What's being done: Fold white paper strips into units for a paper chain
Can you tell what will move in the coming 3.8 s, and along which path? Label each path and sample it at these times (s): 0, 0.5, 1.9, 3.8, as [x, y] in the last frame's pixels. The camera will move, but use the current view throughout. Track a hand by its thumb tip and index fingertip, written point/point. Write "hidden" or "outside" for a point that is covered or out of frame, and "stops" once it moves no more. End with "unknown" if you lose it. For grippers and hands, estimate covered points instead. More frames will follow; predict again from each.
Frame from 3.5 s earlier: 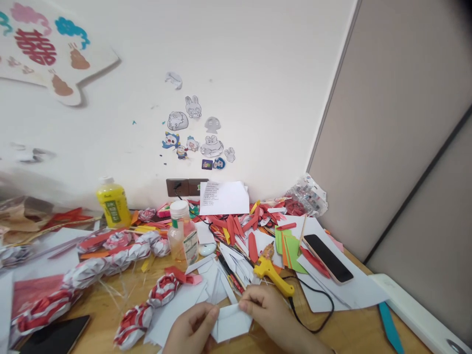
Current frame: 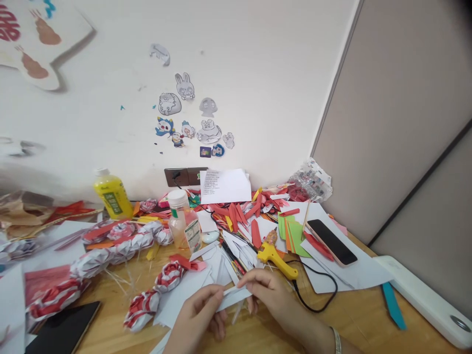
left hand: [226, 291]/[229, 298] [235, 299]/[237, 302] [230, 292]/[228, 313] [227, 290]/[227, 305]
right hand: [245, 282]/[236, 289] [237, 298]/[235, 298] [240, 297]/[237, 300] [240, 292]/[235, 298]

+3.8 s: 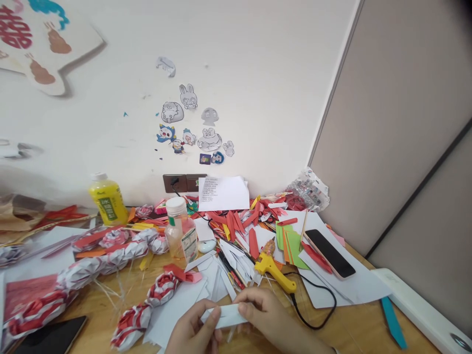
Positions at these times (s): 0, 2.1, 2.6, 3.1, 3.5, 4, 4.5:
folded white paper strip: [228, 316] [228, 323] [227, 325] [228, 310] [226, 312] [229, 318] [226, 318]
right hand: [237, 306]/[232, 313] [237, 320]/[231, 319] [236, 321]/[232, 322] [236, 312]/[231, 307] [233, 320]/[230, 311] [232, 323]/[234, 332] [231, 323]/[235, 337]

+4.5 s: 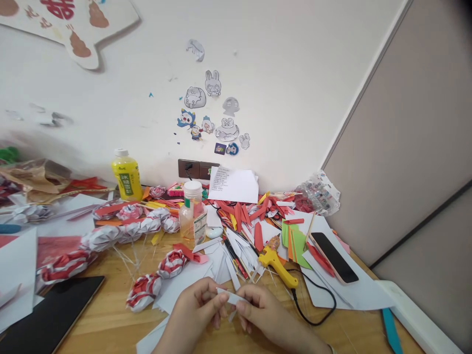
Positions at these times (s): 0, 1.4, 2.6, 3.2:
folded white paper strip: [232, 298] [233, 297] [229, 294] [228, 288]
left hand: [233, 291]/[223, 302] [218, 294]/[226, 288] [224, 280]/[218, 302] [225, 281]/[219, 302]
right hand: [236, 303]/[238, 316] [237, 301]/[239, 311] [230, 301]/[232, 310] [229, 297]/[233, 306]

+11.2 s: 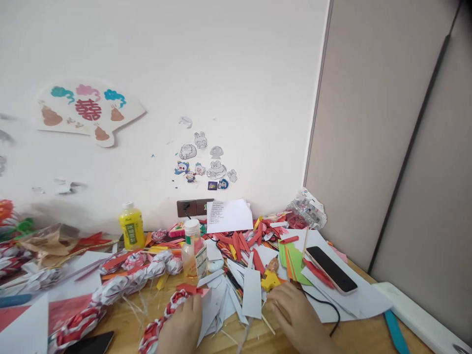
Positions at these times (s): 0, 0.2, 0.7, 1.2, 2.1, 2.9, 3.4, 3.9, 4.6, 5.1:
white paper strip: [206, 313] [203, 314] [232, 328] [234, 334] [232, 330] [236, 335] [239, 331] [238, 334] [238, 325] [240, 312]
left hand: [186, 318]/[200, 308] [188, 303]/[194, 301] [233, 319]/[232, 321] [243, 343]/[241, 318] [247, 348]/[239, 320] [241, 331]/[246, 339] unknown
right hand: [275, 303]/[266, 305] [251, 300]/[242, 299] [240, 307]/[243, 322] [238, 325]/[233, 323] [237, 323]/[236, 321] [234, 320]/[241, 325] [236, 315]/[245, 323] [238, 309]/[244, 325] [238, 311]/[241, 320] [239, 308]/[241, 318]

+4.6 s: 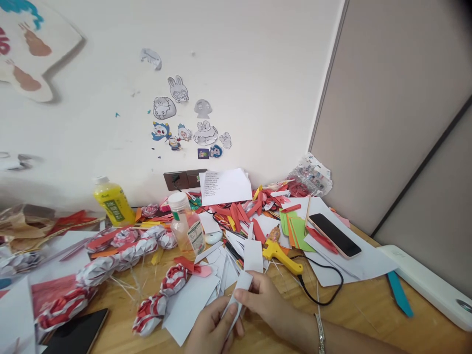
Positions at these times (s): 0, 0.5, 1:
white paper strip: [237, 299] [239, 286] [243, 279]
left hand: [241, 299]/[242, 327] [237, 293]/[235, 317] [233, 291]/[233, 318]

